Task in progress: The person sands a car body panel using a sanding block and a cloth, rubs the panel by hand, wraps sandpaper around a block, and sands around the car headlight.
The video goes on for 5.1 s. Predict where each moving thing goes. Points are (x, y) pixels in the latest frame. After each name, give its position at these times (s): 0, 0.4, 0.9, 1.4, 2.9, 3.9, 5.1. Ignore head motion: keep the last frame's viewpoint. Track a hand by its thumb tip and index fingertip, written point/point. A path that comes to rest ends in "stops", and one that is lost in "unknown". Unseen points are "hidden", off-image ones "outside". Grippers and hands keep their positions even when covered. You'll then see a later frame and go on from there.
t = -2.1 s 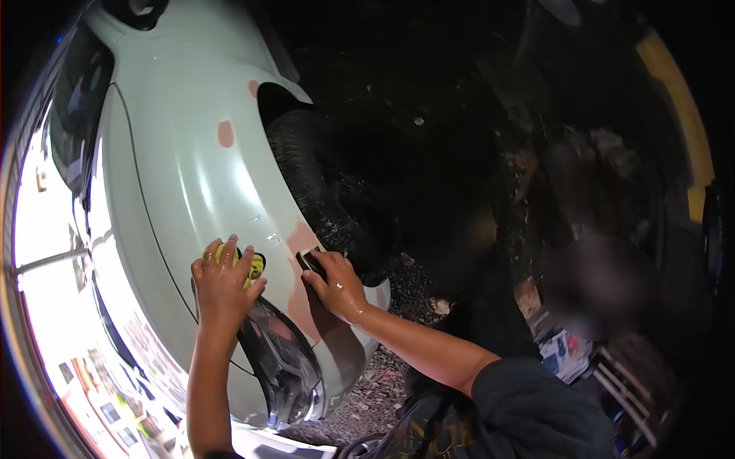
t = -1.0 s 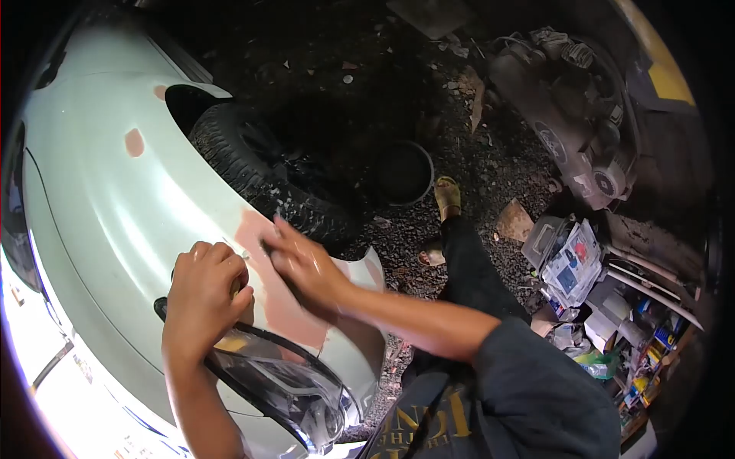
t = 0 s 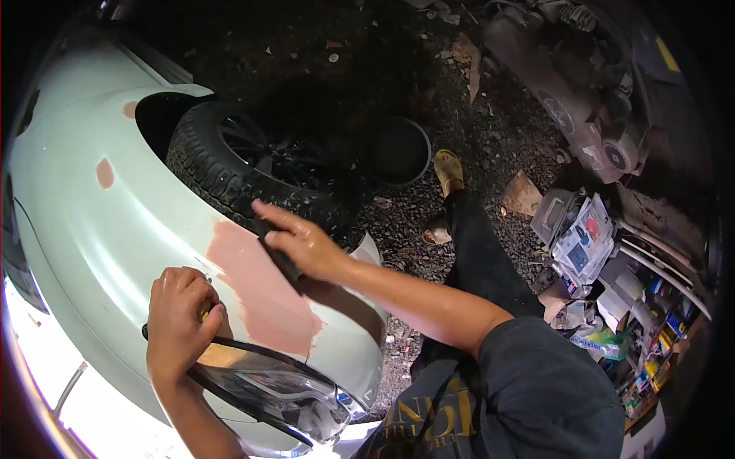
black sanding block: (277, 252) (278, 299) (245, 240) (250, 271) (237, 283) (228, 274) (226, 278)
yellow cloth: (207, 312) (195, 297) (181, 277) hidden hidden hidden hidden
left hand: (213, 310)/(207, 304) (214, 311)/(210, 306) (207, 307)/(207, 301) (200, 299)/(195, 296) (193, 294)/(192, 292) (192, 297)/(193, 291) (181, 288)/(183, 270)
right hand: (270, 239)/(257, 209) (276, 305)/(261, 278) (246, 246)/(234, 221) (250, 269)/(237, 246) (244, 290)/(221, 269) (234, 274)/(214, 253) (229, 283)/(211, 259)

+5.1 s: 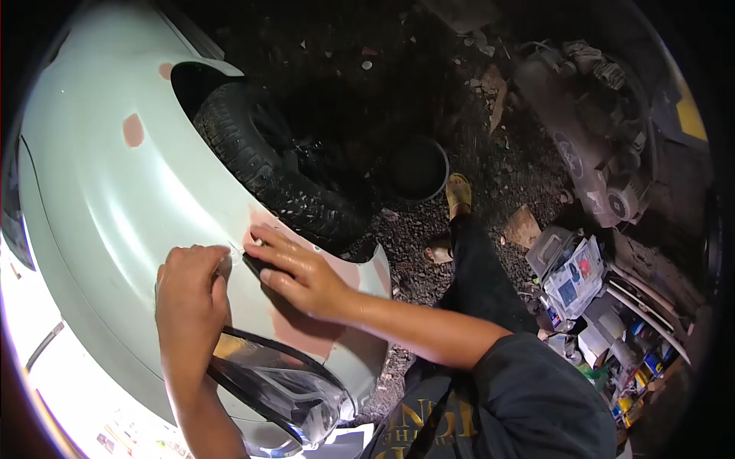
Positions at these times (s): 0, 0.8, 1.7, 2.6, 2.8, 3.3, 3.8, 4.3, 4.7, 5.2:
black sanding block: (263, 270) (274, 231) (266, 221) (291, 296) (237, 239) (265, 279) (245, 245) (243, 246) (238, 245) (284, 300)
left hand: (215, 274)/(220, 255) (220, 272)/(224, 246) (224, 273)/(225, 253) (224, 274)/(226, 258) (225, 277)/(226, 271) (223, 282)/(224, 279) (227, 277)/(220, 274) (225, 274)/(223, 270) (229, 286)/(225, 281) (227, 288)/(226, 287)
right hand: (266, 275)/(249, 247) (269, 221)/(259, 199) (265, 217)/(256, 196) (291, 298)/(272, 275) (250, 259)/(228, 228) (276, 289)/(255, 263) (241, 258)/(224, 225) (243, 256)/(226, 227) (240, 257)/(222, 229) (286, 304)/(264, 280)

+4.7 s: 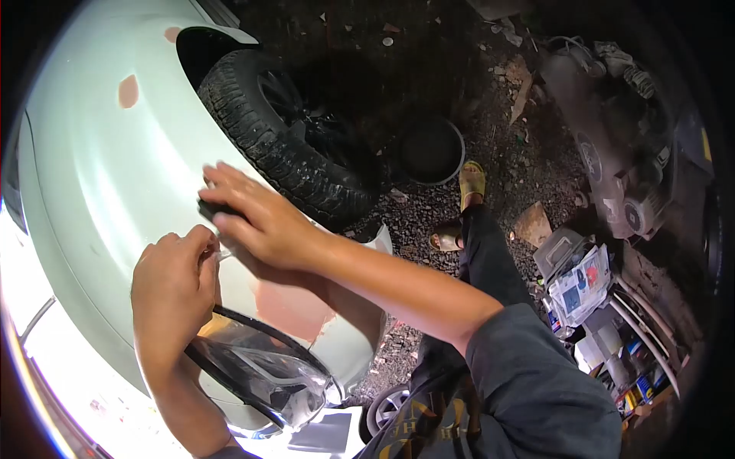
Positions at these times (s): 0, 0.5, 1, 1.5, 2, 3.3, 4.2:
black sanding block: (222, 213) (269, 278) (261, 223) (267, 212) (264, 258) (278, 232) (283, 273)
left hand: (209, 259)/(205, 253) (207, 261)/(206, 259) (209, 262)/(208, 261) (209, 262)/(206, 262) (222, 268)/(211, 261) (214, 260)/(209, 262) (218, 260)/(211, 261)
right hand: (223, 228)/(206, 195) (270, 282)/(249, 255) (262, 230)/(248, 205) (267, 215)/(257, 190) (268, 268)/(253, 238) (274, 229)/(274, 201) (281, 279)/(268, 252)

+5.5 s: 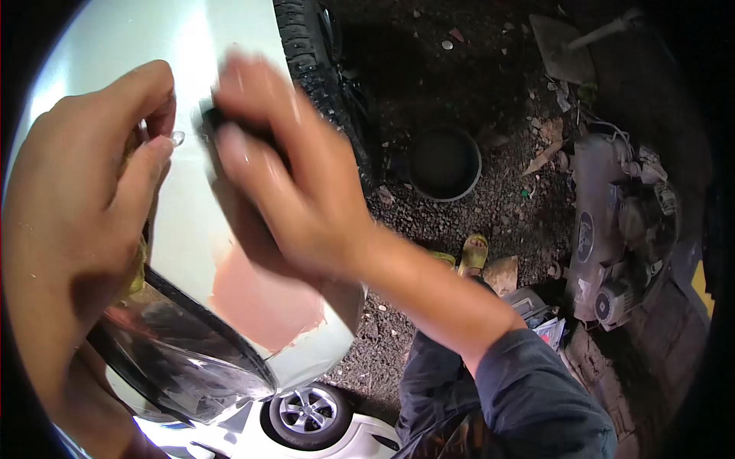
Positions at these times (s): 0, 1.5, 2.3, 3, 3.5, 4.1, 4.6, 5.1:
black sanding block: (241, 143) (267, 269) (266, 237) (268, 150) (282, 247) (279, 255) (256, 161) (288, 249)
yellow cloth: (133, 247) (147, 270) (146, 255) (146, 226) (144, 146) hidden hidden hidden
left hand: (148, 142)/(135, 133) (139, 145)/(134, 150) (144, 143)/(136, 147) (150, 113)/(141, 106) (141, 138)/(136, 95) (132, 135)/(147, 117) (117, 134)/(156, 101) (146, 166)/(172, 133)
right hand: (231, 150)/(211, 87) (265, 291)/(238, 243) (267, 270)/(238, 217) (267, 160)/(260, 105) (270, 249)/(263, 191) (275, 232)/(281, 172) (239, 113)/(251, 70) (213, 38)/(231, 18)

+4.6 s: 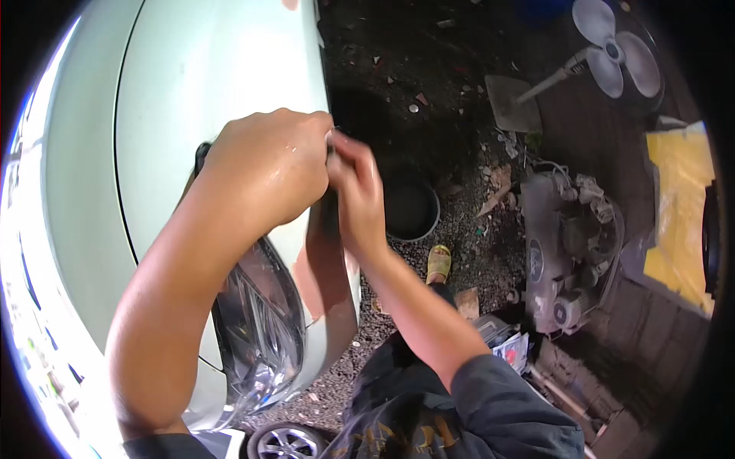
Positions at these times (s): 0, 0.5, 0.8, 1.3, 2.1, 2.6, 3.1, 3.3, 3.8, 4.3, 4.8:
black sanding block: (332, 189) (340, 239) (345, 267) (344, 252) (342, 267) (330, 230) (337, 172) (331, 235) (340, 225) (342, 188) (424, 239)
yellow cloth: hidden hidden hidden hidden hidden (307, 176) (308, 175) (308, 174) (305, 178) (272, 106) (411, 181)
left hand: (297, 156)/(303, 147) (299, 176)/(305, 165) (299, 178)/(308, 161) (300, 172)/(304, 161) (306, 169)/(302, 163) (317, 176)/(306, 166) (317, 176)/(307, 166) (319, 177)/(305, 165) (316, 176)/(302, 162) (276, 106)/(286, 59) (424, 171)/(405, 144)
right hand: (332, 164)/(329, 141) (328, 123)/(323, 108) (346, 245)/(347, 220) (346, 218)/(342, 199) (340, 256)/(337, 225) (334, 225)/(331, 192) (344, 156)/(343, 135) (334, 231)/(331, 200) (340, 219)/(338, 191) (343, 182)/(340, 161) (420, 243)/(429, 181)

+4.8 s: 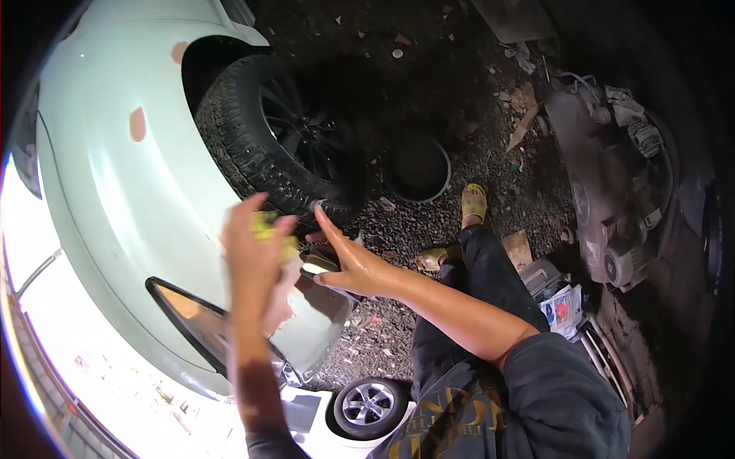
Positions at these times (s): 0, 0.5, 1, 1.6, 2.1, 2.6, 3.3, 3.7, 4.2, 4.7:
black sanding block: (322, 270) (508, 253) (572, 299) (563, 328) (556, 337) (554, 345) (553, 345) (486, 352) (471, 263) (440, 198)
yellow cloth: (273, 235) (511, 205) (594, 267) (589, 303) (581, 316) (578, 323) (574, 323) (495, 312) (414, 273) (442, 228)
left hand: (285, 218)/(262, 198) (251, 207)/(220, 175) (289, 256)/(252, 221) (311, 290)/(278, 257) (312, 327)/(288, 297) (299, 269)/(269, 228) (313, 332)/(286, 297) (419, 360)/(402, 321) (421, 269)/(423, 244) (447, 215)/(445, 210)
right hand: (321, 273)/(323, 204) (511, 241)/(518, 196) (585, 292)/(592, 259) (576, 324)/(587, 295) (569, 334)/(582, 307) (566, 341)/(577, 315) (565, 341)/(578, 312) (481, 347)/(506, 295) (462, 260)/(474, 209) (442, 194)/(440, 182)

